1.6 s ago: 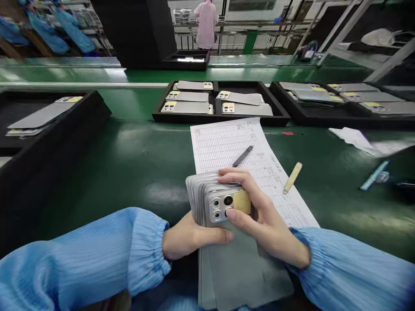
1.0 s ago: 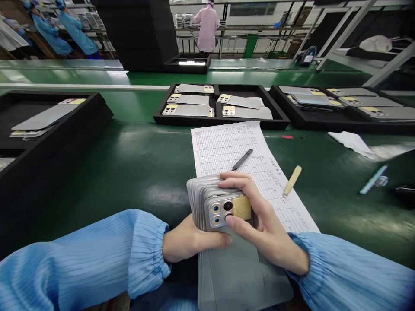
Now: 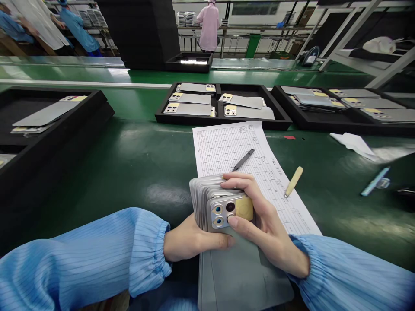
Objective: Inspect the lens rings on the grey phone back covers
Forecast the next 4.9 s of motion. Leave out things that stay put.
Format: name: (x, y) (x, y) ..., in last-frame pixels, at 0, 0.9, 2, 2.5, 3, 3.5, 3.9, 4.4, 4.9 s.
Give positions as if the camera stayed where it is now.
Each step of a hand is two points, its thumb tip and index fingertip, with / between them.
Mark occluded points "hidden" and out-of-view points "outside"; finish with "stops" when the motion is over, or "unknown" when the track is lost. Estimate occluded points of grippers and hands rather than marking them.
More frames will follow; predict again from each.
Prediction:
left hand: (237, 242)/(244, 202) (237, 244)/(246, 206) (236, 245)/(247, 208) (236, 246)/(246, 219) (234, 246)/(240, 229) (235, 246)/(241, 222) (234, 246)/(241, 220) (237, 249)/(245, 227) (236, 251)/(245, 222)

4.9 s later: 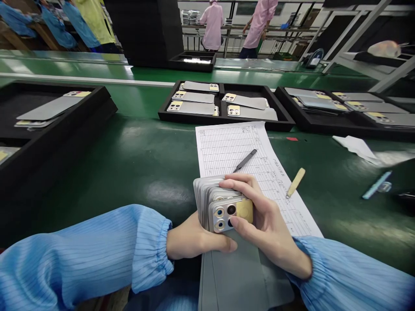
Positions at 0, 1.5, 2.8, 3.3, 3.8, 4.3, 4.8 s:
left hand: (238, 249)/(248, 222) (236, 249)/(241, 230) (237, 247)/(243, 226) (237, 248)/(241, 227) (237, 248)/(242, 225) (236, 248)/(237, 231) (236, 247)/(236, 228)

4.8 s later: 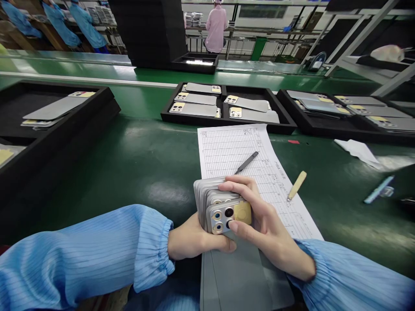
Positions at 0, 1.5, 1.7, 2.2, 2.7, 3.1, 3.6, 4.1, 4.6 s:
stack of grey phone back covers: (235, 248) (235, 246) (233, 242) (233, 243) (233, 242) (231, 237) (233, 243) (230, 242) (229, 242)
left hand: (237, 248)/(237, 230) (237, 246)/(248, 206) (235, 240)/(246, 204) (239, 244)/(252, 207) (238, 243)/(247, 214) (235, 248)/(235, 222) (236, 248)/(245, 225) (236, 247)/(244, 217) (232, 253)/(245, 233)
right hand: (232, 220)/(221, 190) (240, 213)/(233, 185) (243, 209)/(239, 212) (262, 198)/(256, 203) (241, 212)/(236, 216) (240, 208)/(231, 215) (243, 213)/(232, 216) (244, 216)/(247, 235) (243, 233)/(255, 257)

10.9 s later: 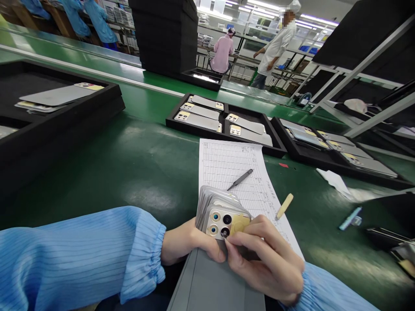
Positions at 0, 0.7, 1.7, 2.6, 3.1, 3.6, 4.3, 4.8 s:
stack of grey phone back covers: (220, 255) (220, 256) (222, 261) (225, 262) (224, 261) (225, 263) (222, 252) (206, 211)
left hand: (225, 265)/(236, 247) (226, 268)/(241, 248) (223, 267)/(237, 247) (221, 267)/(235, 246) (221, 266)/(232, 247) (225, 268)/(242, 242) (220, 257)/(235, 237) (209, 190)/(215, 186)
right hand: (231, 239)/(230, 242) (238, 231)/(236, 235) (237, 222)/(240, 227) (234, 230)/(237, 232) (235, 231)/(237, 234) (235, 231)/(238, 236) (237, 224)/(236, 228) (208, 251)/(213, 200)

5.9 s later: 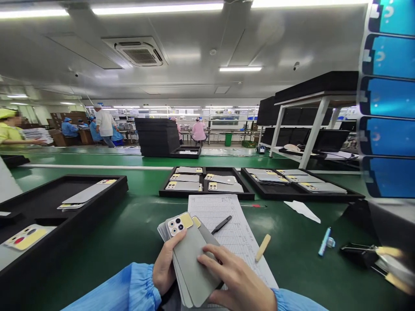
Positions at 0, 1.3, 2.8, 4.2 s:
blue protective film sheet: hidden (291, 175) hidden (273, 187)
left hand: (188, 231)/(197, 236) (189, 235)/(198, 235) (190, 237)/(201, 238) (191, 239)/(201, 238)
right hand: (207, 304)/(198, 261) (295, 188)/(296, 188) unknown

